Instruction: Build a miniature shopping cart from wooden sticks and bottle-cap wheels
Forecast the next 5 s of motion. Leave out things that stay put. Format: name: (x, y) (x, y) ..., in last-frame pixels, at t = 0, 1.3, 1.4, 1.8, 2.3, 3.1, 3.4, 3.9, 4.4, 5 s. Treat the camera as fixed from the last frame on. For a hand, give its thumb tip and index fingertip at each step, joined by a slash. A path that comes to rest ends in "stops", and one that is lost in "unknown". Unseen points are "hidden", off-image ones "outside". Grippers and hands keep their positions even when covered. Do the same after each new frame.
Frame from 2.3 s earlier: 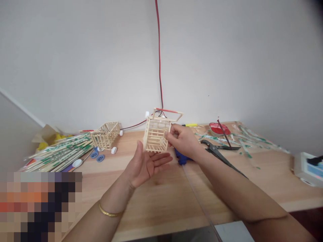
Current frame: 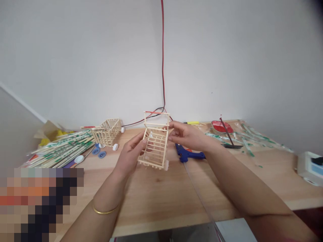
wooden stick cart with red handle: (155, 143) (159, 136) (159, 136) (160, 137) (161, 140) (164, 145) (164, 146) (163, 145) (157, 139) (152, 137)
left hand: (148, 139)/(149, 131) (157, 156)/(152, 132) (158, 156)/(153, 132) (164, 157)/(154, 132) (168, 161)/(154, 132) (168, 160)/(161, 136) (167, 158)/(164, 139) (167, 159)/(160, 135) (161, 156)/(143, 126) (158, 152)/(140, 123)
right hand: (169, 140)/(164, 133) (170, 136)/(165, 126) (168, 136)/(164, 125) (168, 130)/(170, 123) (172, 130)/(172, 122) (170, 134)/(168, 125) (169, 134)/(169, 125) (167, 134)/(167, 125) (181, 125)/(179, 114) (191, 154)/(186, 149)

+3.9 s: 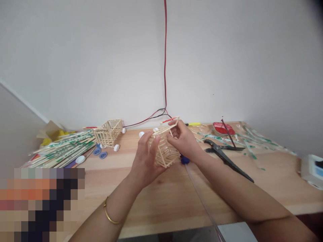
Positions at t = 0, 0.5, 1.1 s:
wooden stick cart with red handle: (165, 146) (158, 140) (153, 138)
blue hot glue gun: (185, 160) (185, 160) (184, 152)
left hand: (169, 161)/(162, 137) (163, 157)/(145, 127) (159, 153)/(141, 124)
right hand: (168, 136)/(169, 126) (183, 126)/(181, 115) (193, 155)/(187, 151)

